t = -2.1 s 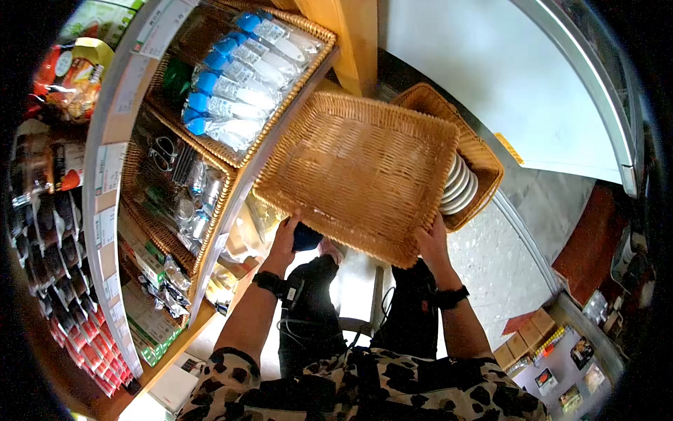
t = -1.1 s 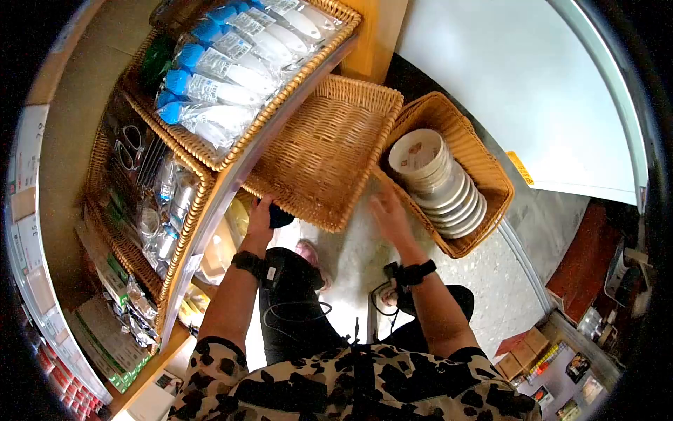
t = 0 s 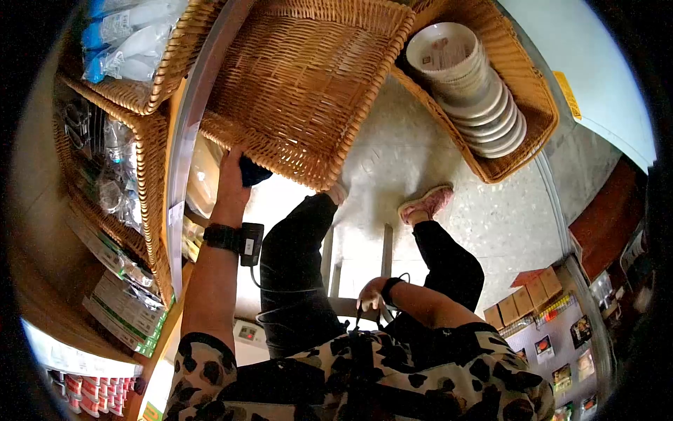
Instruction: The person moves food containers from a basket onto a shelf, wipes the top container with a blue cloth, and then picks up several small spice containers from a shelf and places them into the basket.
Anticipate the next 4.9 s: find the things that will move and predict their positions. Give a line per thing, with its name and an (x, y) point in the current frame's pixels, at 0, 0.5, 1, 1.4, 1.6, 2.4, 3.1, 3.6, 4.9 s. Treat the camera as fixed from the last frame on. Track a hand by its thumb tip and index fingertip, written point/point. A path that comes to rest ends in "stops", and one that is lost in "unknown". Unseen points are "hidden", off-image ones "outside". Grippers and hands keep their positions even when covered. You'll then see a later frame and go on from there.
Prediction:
shallow rectangular wicker tray: (300, 89) (297, 43) (298, 25) (288, 25) (288, 24) (288, 29) (288, 50) (285, 31) (281, 34)
blue cloth: (253, 172) (241, 121) (239, 88) (247, 83) (249, 83) (247, 79) (263, 103) (247, 84) (240, 90)
small wooden stool: (352, 300) (384, 263) hidden hidden hidden hidden hidden hidden hidden
left hand: (242, 145)/(246, 140) (227, 99)/(228, 97) (227, 67)/(220, 67) (238, 66)/(242, 69) (239, 65)/(243, 68) (248, 62)/(230, 69) (254, 92)/(247, 88) (236, 77)/(229, 75) (228, 78)/(227, 74)
right hand: (363, 307)/(360, 305) (435, 105)/(431, 93) (438, 117)/(431, 99) (437, 117)/(430, 96) (436, 117)/(431, 95) (438, 114)/(430, 91) (435, 116)/(424, 92) (435, 118)/(425, 94) (423, 108)/(418, 92)

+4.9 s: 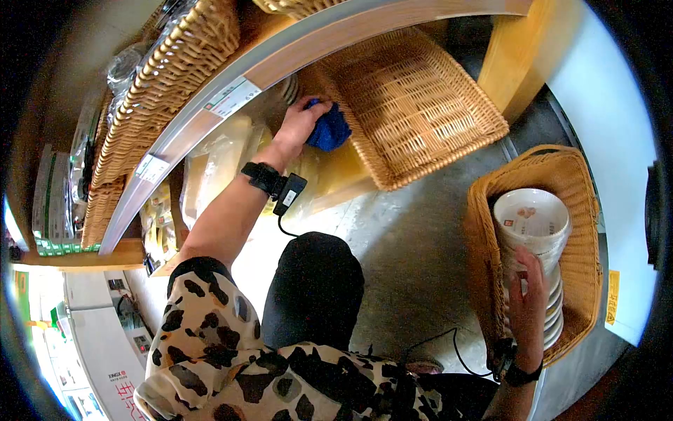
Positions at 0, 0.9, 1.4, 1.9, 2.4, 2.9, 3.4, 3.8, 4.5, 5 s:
blue cloth: (328, 126) (502, 276) (504, 285) (506, 287) (497, 283) (491, 277) (495, 276) (521, 262) (477, 255) (452, 198)
left hand: (330, 102)/(330, 102) (376, 202)/(379, 161) (228, 219)/(213, 190) (195, 159)/(199, 146) (220, 111)/(221, 101) (227, 113)/(225, 104) (281, 110)/(281, 93) (510, 308)/(533, 239) (489, 243)/(493, 225) (454, 169)/(462, 168)
right hand: (510, 273)/(516, 252) (524, 267)/(499, 255) (521, 288)/(513, 265) (522, 277)/(513, 263) (509, 288)/(511, 267) (510, 268)/(497, 262) (508, 277)/(505, 260) (534, 269)/(509, 249) (537, 264)/(530, 246) (556, 254)/(574, 230)

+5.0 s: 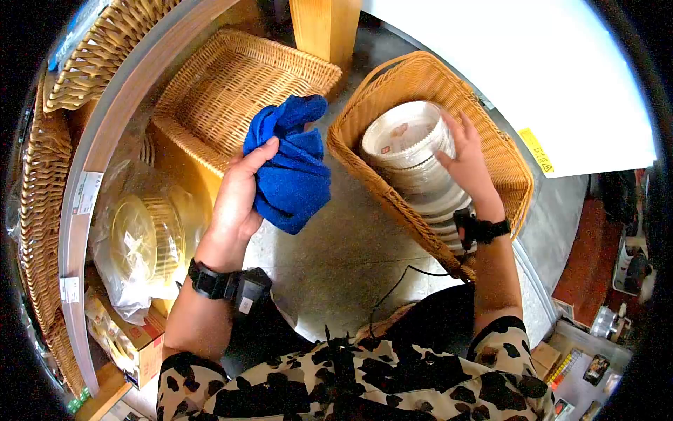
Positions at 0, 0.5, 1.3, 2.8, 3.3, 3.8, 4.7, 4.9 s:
blue cloth: (290, 163) (290, 170) (323, 191) (353, 195) (397, 186) (459, 194) (435, 177) (435, 188)
wrapped pack of white paper plates: (402, 133) (401, 133) (418, 85) (335, 95) (362, 84) (250, 60) (205, 61) (204, 58)
left hand: (275, 139)/(288, 132) (277, 141)/(293, 138) (318, 150)/(322, 145) (327, 151)/(343, 141) (352, 134)/(360, 124) (234, 81)/(236, 80) (180, 67)/(170, 64) (179, 67)/(167, 63)
right hand: (440, 148)/(446, 118) (429, 154)/(426, 138) (475, 122)/(469, 116) (377, 190)/(404, 137) (433, 181)/(430, 134) (488, 187)/(472, 158) (474, 174)/(466, 152) (475, 188)/(464, 164)

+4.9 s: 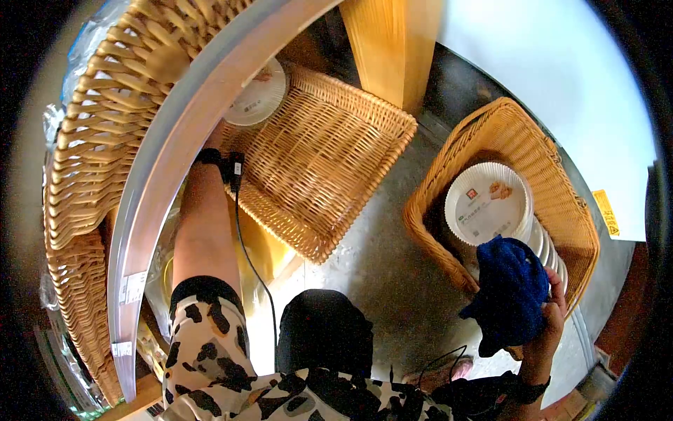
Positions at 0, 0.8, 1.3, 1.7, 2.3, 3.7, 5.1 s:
blue cloth: (509, 295) (515, 301) (538, 300) (552, 297) (572, 301) (520, 302) (512, 293)
wrapped pack of white paper plates: (487, 202) (487, 202) (487, 202) (487, 202) (506, 211) (483, 177) (247, 89)
left hand: (227, 107)/(213, 100) (224, 114)/(205, 105) (254, 104)/(250, 93) (503, 264)/(504, 230) (507, 243)/(507, 223) (433, 202)/(422, 156) (220, 115)/(211, 117)
right hand: (547, 306)/(543, 267) (549, 314)/(548, 277) (567, 313)/(567, 277) (580, 311)/(583, 276) (592, 309)/(599, 275) (549, 284)/(546, 268) (542, 283)/(539, 268)

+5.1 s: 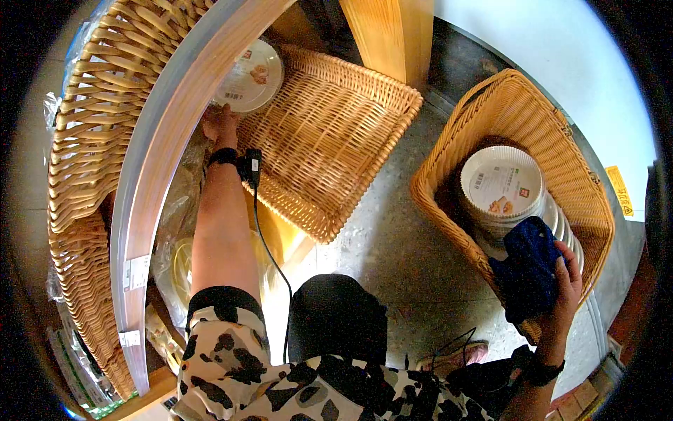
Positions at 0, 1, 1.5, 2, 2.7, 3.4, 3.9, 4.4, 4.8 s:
blue cloth: (529, 269) (548, 274) (587, 282) (583, 289) (573, 291) (570, 300) (552, 296) (547, 304) (544, 298)
wrapped pack of white paper plates: (502, 182) (502, 182) (502, 182) (512, 185) (506, 183) (512, 188) (540, 194) (563, 189) (583, 196)
left hand: (223, 103)/(214, 106) (247, 103)/(250, 104) (505, 245)/(511, 215) (508, 216)/(510, 197) (497, 231)/(495, 225) (509, 212)/(503, 196) (550, 235)/(545, 213) (545, 283)/(555, 272) (564, 180)/(545, 120)
right hand: (560, 258)/(556, 243) (587, 263)/(581, 246) (616, 277)/(615, 259) (611, 282)/(611, 264) (602, 279)/(602, 263) (589, 290)/(587, 280) (584, 262)/(569, 255) (579, 260)/(561, 243) (587, 265)/(565, 242)

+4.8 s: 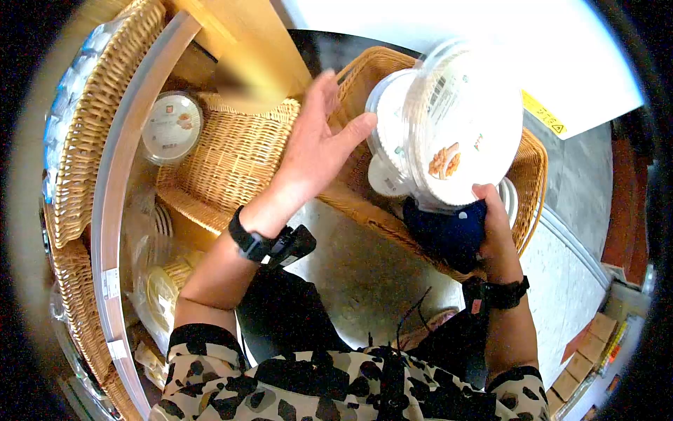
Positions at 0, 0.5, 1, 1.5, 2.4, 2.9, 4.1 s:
blue cloth: (447, 234) (432, 241) (445, 244) (442, 229) (422, 223) stops
wrapped pack of white paper plates: (466, 124) (442, 127) (427, 135) (450, 125) (436, 130) (431, 132) (426, 133)
wrapped pack of white paper plates: (389, 126) (341, 125) (301, 112) (192, 123) (176, 126) (186, 123) (178, 125)
left hand: (370, 112)/(347, 75) (363, 153)/(347, 100) (318, 148)/(292, 93) (175, 159)/(152, 140) (162, 144)/(150, 145) (162, 144)/(150, 138) (156, 146)/(143, 146)
right hand: (480, 183)/(455, 173) (452, 186)/(433, 177) (465, 189)/(454, 165) (476, 181)/(457, 171) (449, 176)/(437, 173) (444, 175)/(435, 172) (442, 174)/(433, 171)

